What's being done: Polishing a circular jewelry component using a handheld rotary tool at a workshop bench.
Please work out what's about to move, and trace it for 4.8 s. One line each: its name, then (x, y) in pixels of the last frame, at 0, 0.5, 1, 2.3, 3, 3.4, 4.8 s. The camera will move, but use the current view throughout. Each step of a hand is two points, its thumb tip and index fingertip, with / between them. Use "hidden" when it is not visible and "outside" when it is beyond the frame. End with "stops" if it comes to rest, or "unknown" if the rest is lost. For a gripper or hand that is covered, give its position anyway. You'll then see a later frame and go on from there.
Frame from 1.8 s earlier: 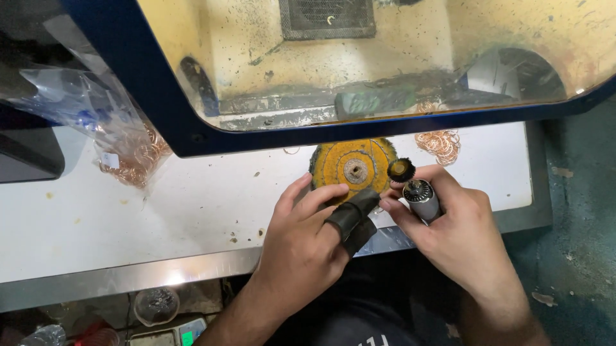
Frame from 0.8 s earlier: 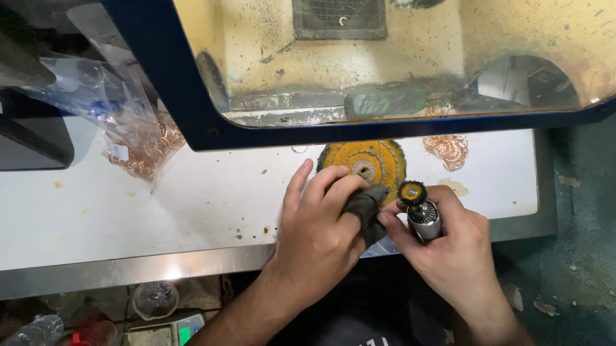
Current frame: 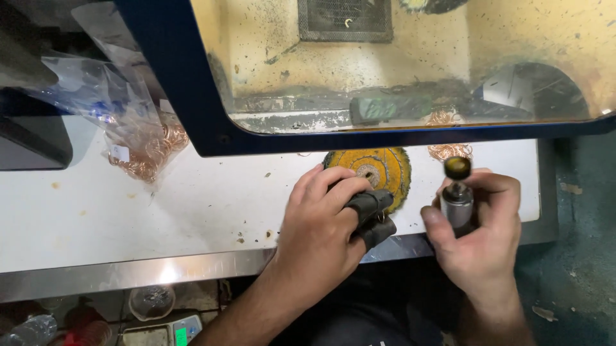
grey handheld rotary tool with small buffing wheel: (457, 206) (457, 168) (450, 156) (429, 212) stops
left hand: (391, 226)/(362, 215) (385, 225)/(361, 217) (391, 226)/(363, 214) (366, 219)/(357, 218) (380, 221)/(362, 213) (375, 220)/(361, 216) (384, 223)/(359, 219)
right hand: (430, 208)/(470, 180) (427, 168)/(469, 151) (417, 149)/(462, 156) (407, 221)/(424, 198) (405, 219)/(421, 200) stops

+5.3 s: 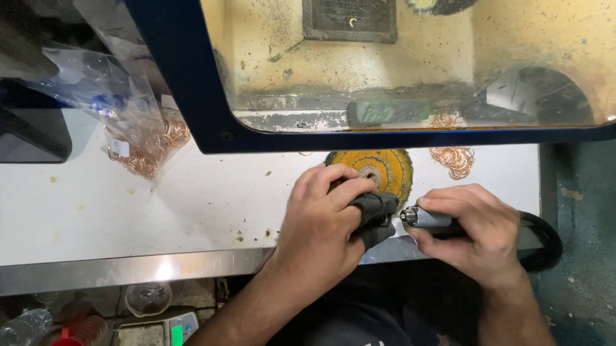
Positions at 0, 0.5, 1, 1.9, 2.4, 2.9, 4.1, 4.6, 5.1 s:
left hand: (371, 223)/(359, 221) (381, 223)/(364, 218) (386, 225)/(363, 218) (385, 225)/(362, 218) (387, 224)/(367, 212) (393, 228)/(365, 216) (380, 221)/(365, 217) (389, 224)/(372, 208) (381, 224)/(364, 219)

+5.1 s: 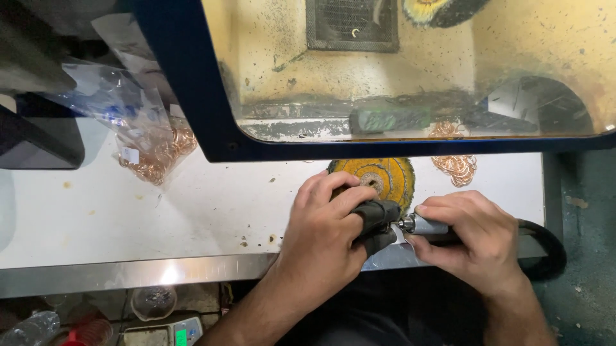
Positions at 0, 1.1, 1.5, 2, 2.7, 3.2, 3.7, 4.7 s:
grey handheld rotary tool with small buffing wheel: (429, 226) (486, 216) (485, 214) (492, 210) (493, 176) (537, 178) (422, 195) (427, 211)
small bunch of thin copper rings: (388, 227) (384, 223) (311, 170) (296, 161) stops
thin copper ring: hidden hidden hidden hidden (456, 179) (489, 173) (384, 205) hidden
left hand: (382, 230)/(365, 225) (399, 238)/(363, 215) (308, 188)/(277, 194) (279, 200)/(263, 174) (302, 226)/(290, 189) (301, 228)/(290, 191) (304, 228)/(291, 192) (363, 258)/(389, 229)
right hand: (407, 231)/(422, 211) (465, 215)/(495, 205) (468, 212)/(494, 203) (477, 208)/(506, 201) (459, 177)/(494, 159) (499, 174)/(525, 168) (394, 206)/(407, 170) (391, 222)/(413, 189)

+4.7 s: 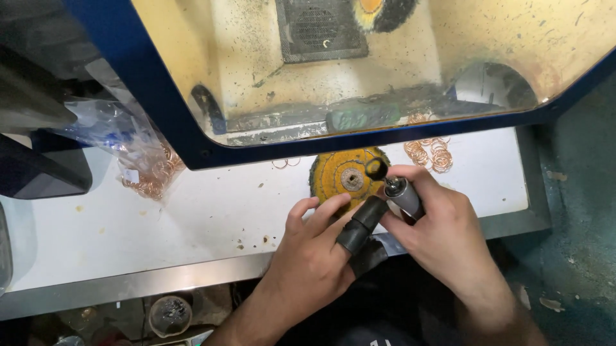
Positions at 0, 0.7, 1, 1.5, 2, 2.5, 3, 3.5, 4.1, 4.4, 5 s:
grey handheld rotary tool with small buffing wheel: (405, 197) (405, 199) (401, 197) (403, 189) (392, 193) (388, 194) (405, 184) (407, 180) (452, 178) (443, 187) (437, 177)
thin copper ring: hidden hidden (377, 193) (371, 188) (365, 208) (358, 212) (371, 210) (368, 210) stops
left hand: (350, 247)/(368, 216) (363, 222)/(353, 207) (353, 218)/(350, 202) (349, 219)/(347, 195) (352, 223)/(346, 192) (347, 221)/(342, 205) (355, 219)/(355, 208) (355, 219)/(348, 210) (373, 221)/(344, 213) (376, 224)/(347, 208) (371, 222)/(343, 212)
right hand: (374, 211)/(389, 177) (372, 216)/(398, 183) (370, 212)/(395, 182) (376, 200)/(394, 171) (374, 210)/(384, 177) (366, 212)/(376, 178) (379, 209)/(398, 166) (378, 208)/(400, 161) (417, 185)/(440, 160) (413, 193)/(435, 162) (406, 188)/(425, 156)

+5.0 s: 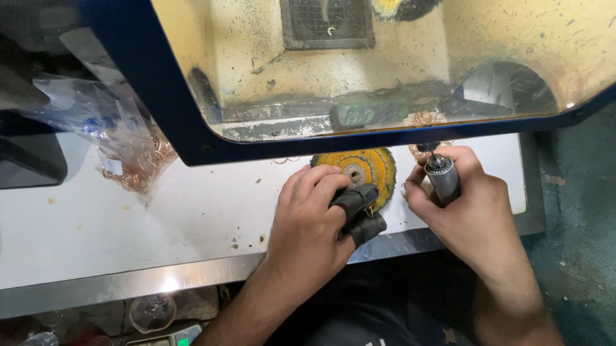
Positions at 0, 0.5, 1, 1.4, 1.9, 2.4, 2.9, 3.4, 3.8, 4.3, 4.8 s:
grey handheld rotary tool with small buffing wheel: (443, 179) (424, 196) (420, 198) (413, 225) (427, 218) (412, 226) (423, 222) (417, 221) (416, 225) (409, 215) (417, 198)
thin copper ring: (406, 191) (374, 185) (380, 192) (373, 207) (380, 205) (376, 208) (376, 209) (374, 210) (374, 211) (372, 212) hidden
left hand: (376, 224)/(346, 212) (360, 224)/(346, 213) (353, 223)/(344, 211) (341, 230)/(342, 215) (355, 230)/(346, 216) (357, 227)/(348, 218) (351, 232)/(348, 219) (357, 231)/(346, 220) (352, 232)/(347, 217) (353, 227)/(343, 222) (356, 233)/(348, 217)
right hand: (410, 188)/(431, 156) (387, 202)/(411, 179) (393, 200)/(415, 179) (391, 220)/(405, 203) (388, 218)/(407, 200) (385, 217)/(407, 204) (385, 222)/(411, 206) (383, 222)/(403, 202) (384, 223)/(405, 207) (378, 228)/(388, 203) (376, 216)/(397, 185)

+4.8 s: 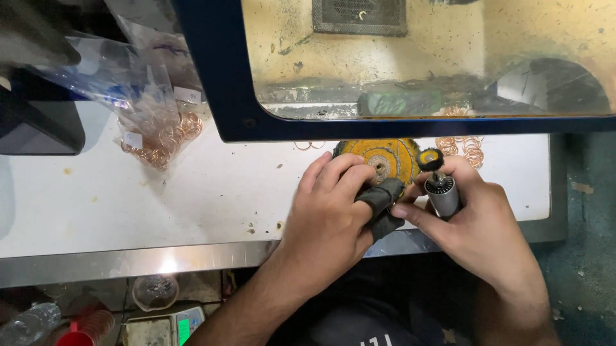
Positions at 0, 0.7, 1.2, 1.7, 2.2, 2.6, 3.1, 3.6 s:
grey handheld rotary tool with small buffing wheel: (443, 195) (452, 192) (467, 188) (473, 166) (445, 150) (469, 197) (435, 204) (434, 204)
left hand: (377, 226)/(369, 210) (377, 226)/(373, 210) (369, 221)/(372, 217) (393, 221)/(379, 200) (399, 222)/(382, 200) (383, 223)/(376, 209) (368, 223)/(375, 207) (367, 222)/(376, 205)
right hand: (397, 211)/(422, 181) (397, 209)/(455, 168) (446, 187)/(470, 157) (452, 168)/(483, 145) (429, 149)/(458, 138) (455, 200)/(477, 184) (415, 210)/(429, 188) (414, 211)/(427, 190)

